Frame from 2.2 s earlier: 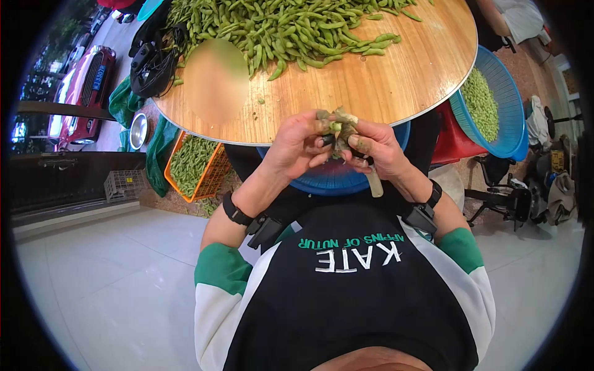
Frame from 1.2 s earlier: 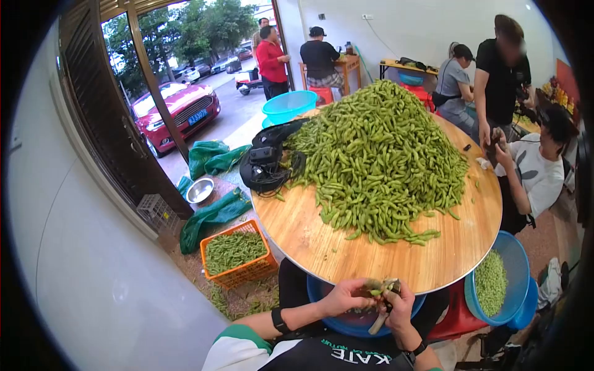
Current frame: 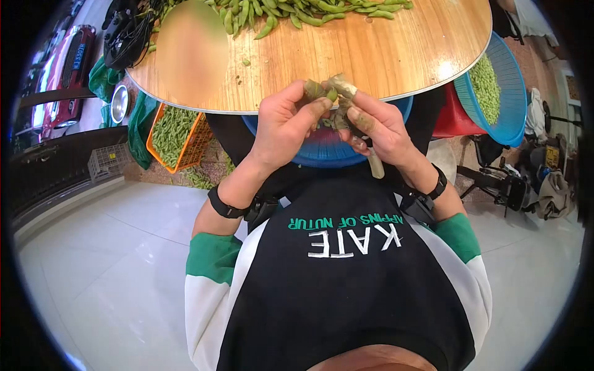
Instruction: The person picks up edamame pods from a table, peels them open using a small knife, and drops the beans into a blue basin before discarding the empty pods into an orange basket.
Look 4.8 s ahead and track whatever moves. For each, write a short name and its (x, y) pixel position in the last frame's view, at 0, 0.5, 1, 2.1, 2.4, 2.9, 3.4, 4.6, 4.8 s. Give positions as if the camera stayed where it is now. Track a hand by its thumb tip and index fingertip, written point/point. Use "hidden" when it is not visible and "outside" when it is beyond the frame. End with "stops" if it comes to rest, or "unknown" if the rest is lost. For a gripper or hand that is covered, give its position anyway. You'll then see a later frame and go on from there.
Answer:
small knife with cream handle: (373, 158) hidden hidden hidden (377, 171) (366, 165) (374, 170) hidden hidden
edamame pod: (331, 96) (336, 98) (206, 88) hidden hidden hidden hidden hidden hidden
edamame pod: hidden hidden (266, 27) (312, 74) (342, 94) (338, 93) (340, 105) (341, 124) (335, 126)
left hand: (324, 103)/(328, 101) (325, 91)/(327, 97) (204, 94)/(206, 83) (305, 84)/(308, 76) (331, 103)/(335, 98) (327, 101)/(324, 104) (327, 111)/(334, 109) (335, 128)/(342, 123) (331, 133)/(331, 131)
right hand: (351, 111)/(329, 97) (346, 112)/(333, 94) (352, 116)/(354, 107) (331, 155)/(326, 139) (362, 110)/(340, 90) (351, 111)/(334, 88) (359, 112)/(333, 101) (350, 127)/(352, 108) (348, 132)/(350, 117)

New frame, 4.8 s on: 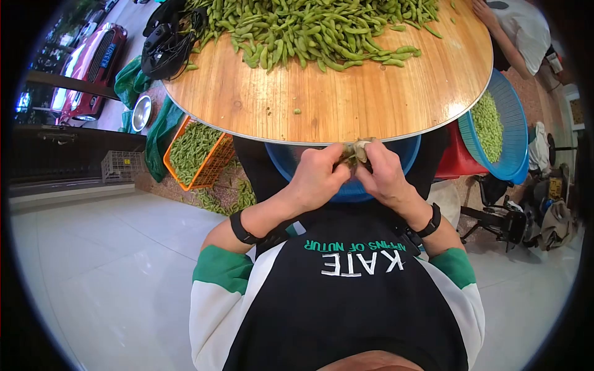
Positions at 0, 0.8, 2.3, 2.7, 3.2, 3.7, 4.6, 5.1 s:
small knife with cream handle: hidden hidden hidden (392, 172) (374, 166) (358, 160) hidden hidden
edamame pod: hidden hidden hidden hidden (272, 58) (324, 97) (348, 128) (354, 144)
left hand: (345, 165)/(345, 164) (311, 195)/(326, 181) (307, 223)/(321, 208) (262, 60)/(255, 55) (277, 68)/(274, 64) (321, 105)/(319, 99) (345, 136)/(343, 136) (345, 147)/(350, 153)
right hand: (359, 165)/(362, 152) (385, 176)/(387, 166) (378, 194)/(381, 181) (371, 129)/(353, 127) (322, 152)/(315, 143) (348, 118)/(337, 102) (356, 138)/(350, 122) (362, 146)/(363, 138)

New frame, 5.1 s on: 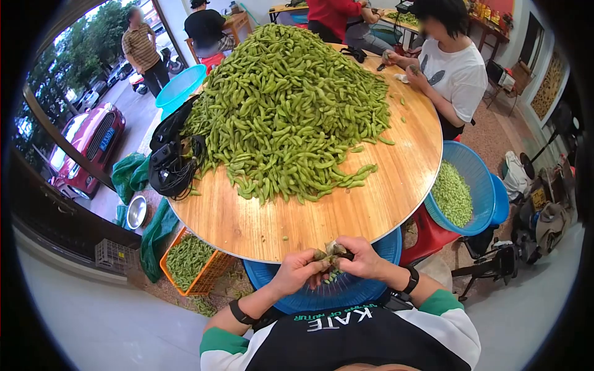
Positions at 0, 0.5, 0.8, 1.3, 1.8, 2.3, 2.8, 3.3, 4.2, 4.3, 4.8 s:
small knife with cream handle: hidden (375, 258) (377, 260) (363, 272) (348, 283) (346, 266) (347, 273) (355, 278) hidden hidden hidden
edamame pod: hidden hidden hidden hidden (252, 198) (306, 213) (322, 232) (327, 240) (325, 261) (325, 265) hidden
left hand: (323, 262)/(328, 265) (323, 262)/(331, 263) (327, 266)/(331, 263) (326, 269)/(326, 251) (252, 208)/(249, 200) (299, 222)/(300, 219) (316, 241)/(321, 236) (322, 252)/(323, 248) (322, 266)/(320, 264) (321, 274)/(319, 271) (256, 217)/(251, 213)
right hand: (335, 259)/(336, 253) (335, 270)/(338, 262) (333, 273)/(336, 264) (335, 260)/(337, 254) (326, 259)/(318, 262) (333, 232)/(321, 220) (334, 243)/(319, 235) (340, 246)/(323, 242) (330, 258)/(330, 245) (331, 259)/(330, 249) (329, 276)/(329, 267)

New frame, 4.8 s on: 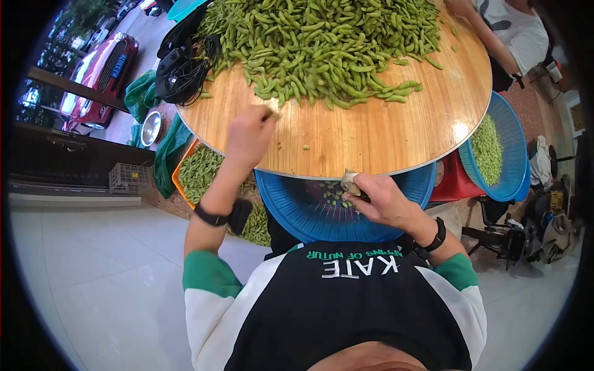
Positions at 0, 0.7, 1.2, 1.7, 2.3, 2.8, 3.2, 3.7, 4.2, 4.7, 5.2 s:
small knife with cream handle: hidden (378, 201) (378, 205) (379, 207) (378, 213) (390, 207) (398, 202) (408, 197) (399, 198) (388, 200) (377, 201)
edamame pod: hidden (351, 138) (352, 144) (356, 148) (351, 152) (353, 163) (360, 184) (344, 189) (338, 184) hidden hidden
edamame pod: hidden (293, 97) (293, 97) (293, 97) (293, 97) hidden hidden hidden hidden (288, 96) (349, 137)
left hand: (273, 119)/(268, 115) (345, 153)/(346, 147) (346, 157)/(345, 152) (346, 161)/(346, 151) (346, 161)/(339, 158) (347, 176)/(349, 168) (353, 182)/(351, 182) (352, 186)/(359, 185) (322, 193)/(325, 181) (279, 102)/(289, 93) (335, 139)/(341, 144)
right hand: (352, 202)/(355, 192) (368, 149)/(349, 129) (367, 162)/(348, 145) (366, 161)/(348, 144) (368, 163)/(350, 151) (357, 167)/(361, 148) (364, 173)/(367, 161) (357, 197)/(361, 188) (362, 194)/(364, 183) (354, 195)/(350, 179) (366, 152)/(346, 139)

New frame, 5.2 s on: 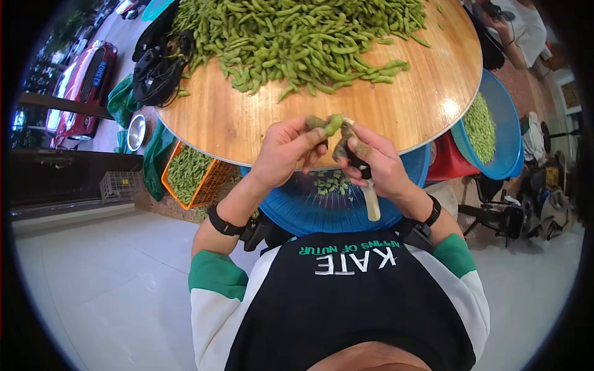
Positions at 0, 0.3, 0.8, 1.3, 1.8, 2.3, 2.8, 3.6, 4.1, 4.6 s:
small knife with cream handle: (369, 191) (369, 195) (376, 201) (377, 209) (370, 155) hidden hidden hidden (363, 173) (381, 167)
edamame pod: (332, 126) (339, 129) (342, 137) (348, 140) (344, 137) (349, 160) (344, 169) (344, 188) (296, 156) (268, 158)
left hand: (319, 128)/(326, 132) (326, 135)/(332, 137) (326, 134)/(336, 134) (335, 149)/(332, 143) (334, 149)/(335, 143) (335, 165)/(336, 161) (336, 173)/(337, 165) (330, 190)/(338, 180) (299, 155)/(299, 143) (275, 165)/(273, 148)
right hand: (353, 140)/(332, 126) (355, 149)/(334, 135) (363, 147)/(340, 138) (369, 152)/(345, 141) (356, 153)/(351, 134) (353, 162)/(354, 140) (353, 163)/(358, 147) (357, 185)/(363, 179) (343, 178)/(350, 167) (361, 161)/(361, 154)

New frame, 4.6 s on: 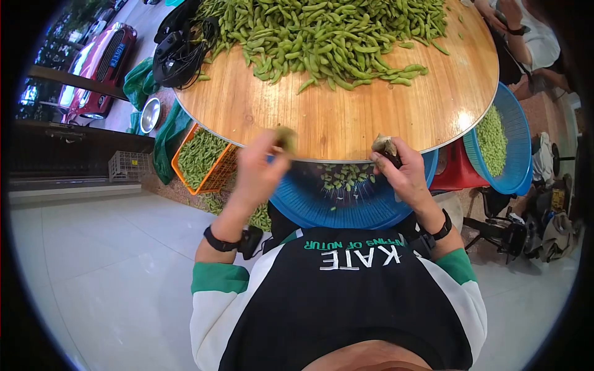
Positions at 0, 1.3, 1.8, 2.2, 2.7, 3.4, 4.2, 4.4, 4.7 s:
small knife with cream handle: (394, 165) (382, 194) (389, 199) (385, 206) (382, 199) (371, 171) (373, 167) (375, 194) (372, 186)
edamame pod: hidden (357, 130) (362, 143) (363, 139) (359, 143) hidden hidden hidden hidden
slender edamame pod: (306, 85) (306, 85) (306, 85) (306, 85) (306, 85) (218, 86) hidden hidden hidden
edamame pod: hidden hidden hidden hidden hidden hidden hidden (261, 60) (282, 72)
left hand: (290, 153)/(290, 136) (347, 136)/(351, 138) (350, 141)/(357, 142) (352, 151)/(348, 146) (350, 147)/(348, 147) (213, 93)/(213, 85) (246, 55)/(241, 55) (261, 68)/(253, 64) (289, 82)/(285, 76)
right hand: (375, 157)/(376, 151) (371, 150)/(354, 131) (377, 154)/(359, 145) (377, 151)/(362, 144) (364, 163)/(357, 138) (359, 171)/(363, 161) (361, 166)/(351, 148) (359, 159)/(348, 143) (363, 140)/(350, 120)

